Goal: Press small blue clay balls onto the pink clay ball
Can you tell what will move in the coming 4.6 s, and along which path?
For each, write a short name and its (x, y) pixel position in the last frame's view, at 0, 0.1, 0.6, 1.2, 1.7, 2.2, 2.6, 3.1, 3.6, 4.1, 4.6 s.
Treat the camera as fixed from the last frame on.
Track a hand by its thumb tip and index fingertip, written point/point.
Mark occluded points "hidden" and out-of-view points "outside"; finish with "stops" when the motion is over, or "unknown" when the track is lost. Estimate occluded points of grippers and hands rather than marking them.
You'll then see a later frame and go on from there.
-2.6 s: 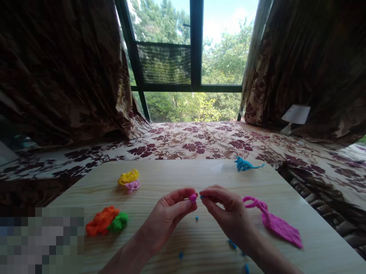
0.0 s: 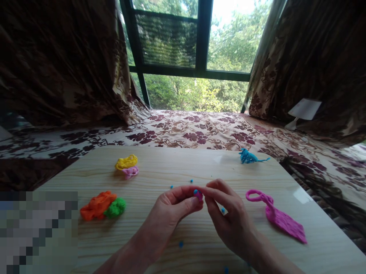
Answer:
small blue clay ball: (223, 210) (223, 210) (223, 210) (212, 203) (202, 195) (201, 195) (201, 195) (202, 196) (202, 198) hidden hidden
left hand: (200, 198)/(205, 191) (198, 197)/(203, 190) (196, 195)/(196, 185) (197, 197)/(198, 186) (201, 200)/(201, 191) (200, 199)/(202, 190) (201, 198)/(199, 191) (202, 199)/(200, 192) (203, 200)/(201, 193) (203, 200)/(202, 194) (196, 196)/(199, 187)
right hand: (208, 200)/(196, 190) (210, 202)/(195, 189) (222, 186)/(210, 175) (225, 207)/(224, 217) (209, 200)/(203, 200) (209, 202)/(199, 198) (208, 200)/(205, 201) (206, 203)/(205, 202) (207, 204)/(201, 201) (207, 204)/(197, 201) (221, 200)/(210, 197)

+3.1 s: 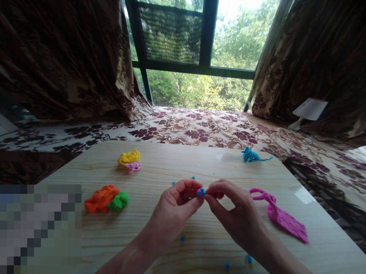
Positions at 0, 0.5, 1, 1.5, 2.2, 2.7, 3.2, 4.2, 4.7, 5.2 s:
pink clay ball: (201, 193) (201, 193) (201, 193) (198, 189) (198, 189) (204, 195) (203, 191) (189, 180) (200, 190) (200, 191)
small blue clay ball: (233, 231) (233, 231) (233, 231) (233, 231) (219, 209) (209, 193) (207, 189) hidden hidden hidden
small blue clay ball: (183, 239) (183, 239) (183, 239) (183, 239) (183, 239) (183, 239) (183, 239) (198, 206) (205, 191) hidden
left hand: (205, 195)/(203, 188) (206, 196)/(205, 189) (206, 197)/(205, 190) (199, 192)/(202, 183) (201, 193)/(202, 181) (207, 200)/(209, 185) (203, 194)/(208, 183) (191, 185)/(191, 173) (202, 193)/(203, 185) (202, 195)/(205, 189)
right hand: (209, 200)/(208, 198) (211, 200)/(205, 197) (211, 201)/(200, 197) (225, 197)/(214, 193) (228, 213)/(226, 224) (215, 197)/(210, 196) (218, 196)/(205, 185) (188, 241)/(187, 248) (211, 197)/(205, 194) (210, 200)/(200, 196)

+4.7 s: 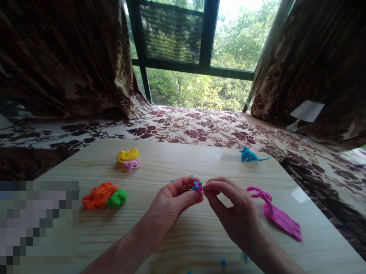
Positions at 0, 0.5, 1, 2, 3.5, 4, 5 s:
pink clay ball: (198, 187) (198, 188) (197, 185) (195, 185) (191, 181) (184, 178) (197, 188)
small blue clay ball: (189, 272) (189, 272) (189, 272) (204, 195) hidden hidden hidden
small blue clay ball: (192, 176) (192, 176) (192, 176) hidden hidden hidden (200, 188)
left hand: (200, 190)/(202, 182) (200, 192)/(203, 187) (199, 189)/(201, 184) (196, 189)/(198, 179) (191, 184)/(192, 173) (184, 180)/(186, 168) (200, 192)/(201, 180)
right hand: (209, 194)/(203, 191) (208, 197)/(198, 193) (211, 200)/(198, 189) (209, 200)/(204, 199) (215, 188)/(205, 176) (193, 176)/(192, 181) (205, 192)/(199, 190)

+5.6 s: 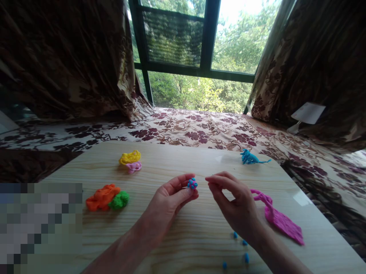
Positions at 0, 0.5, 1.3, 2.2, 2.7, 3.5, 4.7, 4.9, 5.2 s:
pink clay ball: (192, 184) (179, 178) (195, 188) (193, 188) (194, 187) (189, 185) (195, 189) stops
left hand: (193, 188)/(195, 176) (181, 181)/(184, 168) (197, 191)/(199, 180) (195, 189)/(199, 181) (195, 190)/(199, 183) (187, 188)/(191, 177) (194, 189)/(197, 182) stops
right hand: (212, 189)/(204, 183) (190, 190)/(186, 187) (205, 192)/(201, 192) (202, 194)/(192, 192) (206, 194)/(194, 187) (235, 271)/(222, 270) (207, 196)/(194, 190) (209, 196)/(195, 185) (214, 191)/(201, 183)

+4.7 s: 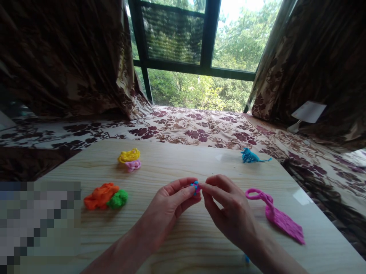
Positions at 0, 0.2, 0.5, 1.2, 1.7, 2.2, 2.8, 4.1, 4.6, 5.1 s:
small blue clay ball: hidden hidden hidden hidden (207, 222) (203, 195) hidden hidden hidden hidden
small blue clay ball: (247, 259) (247, 259) (247, 259) (247, 259) (247, 259) (247, 259) (247, 259) (247, 259) (247, 259) (223, 217)
left hand: (195, 188)/(198, 181) (194, 186)/(198, 179) (195, 186)/(198, 180) (194, 190)/(196, 179) (192, 188)/(195, 176) (197, 192)/(199, 181) (200, 194)/(203, 184) (202, 195)/(201, 186) (198, 191)/(198, 180) (195, 194)/(195, 181)
right hand: (208, 196)/(195, 189) (210, 195)/(195, 184) (215, 190)/(201, 182) (235, 220)/(231, 232) (213, 229)/(212, 235) (210, 201)/(202, 199) (208, 196)/(204, 197) (209, 194)/(205, 195) (217, 197)/(212, 196) (253, 259)/(248, 273)

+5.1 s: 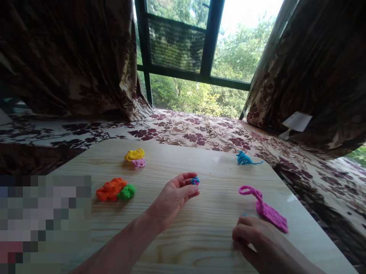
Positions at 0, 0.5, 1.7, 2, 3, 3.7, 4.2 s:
small blue clay ball: (221, 203) (206, 180) hidden hidden hidden hidden hidden
small blue clay ball: (227, 220) (227, 220) (227, 220) (224, 217) (213, 207) (207, 184) (205, 183)
left hand: (198, 186)/(198, 176) (198, 183)/(199, 176) (200, 182)/(204, 177) (200, 183)/(204, 179) (197, 185)/(198, 175) (204, 187)/(205, 179) (204, 187)/(204, 179)
right hand: (244, 240)/(240, 251) (208, 179)/(204, 179) (211, 182)/(203, 176) (208, 188)/(198, 181) (221, 206)/(217, 213) (209, 189)/(207, 192) (209, 187)/(205, 188)

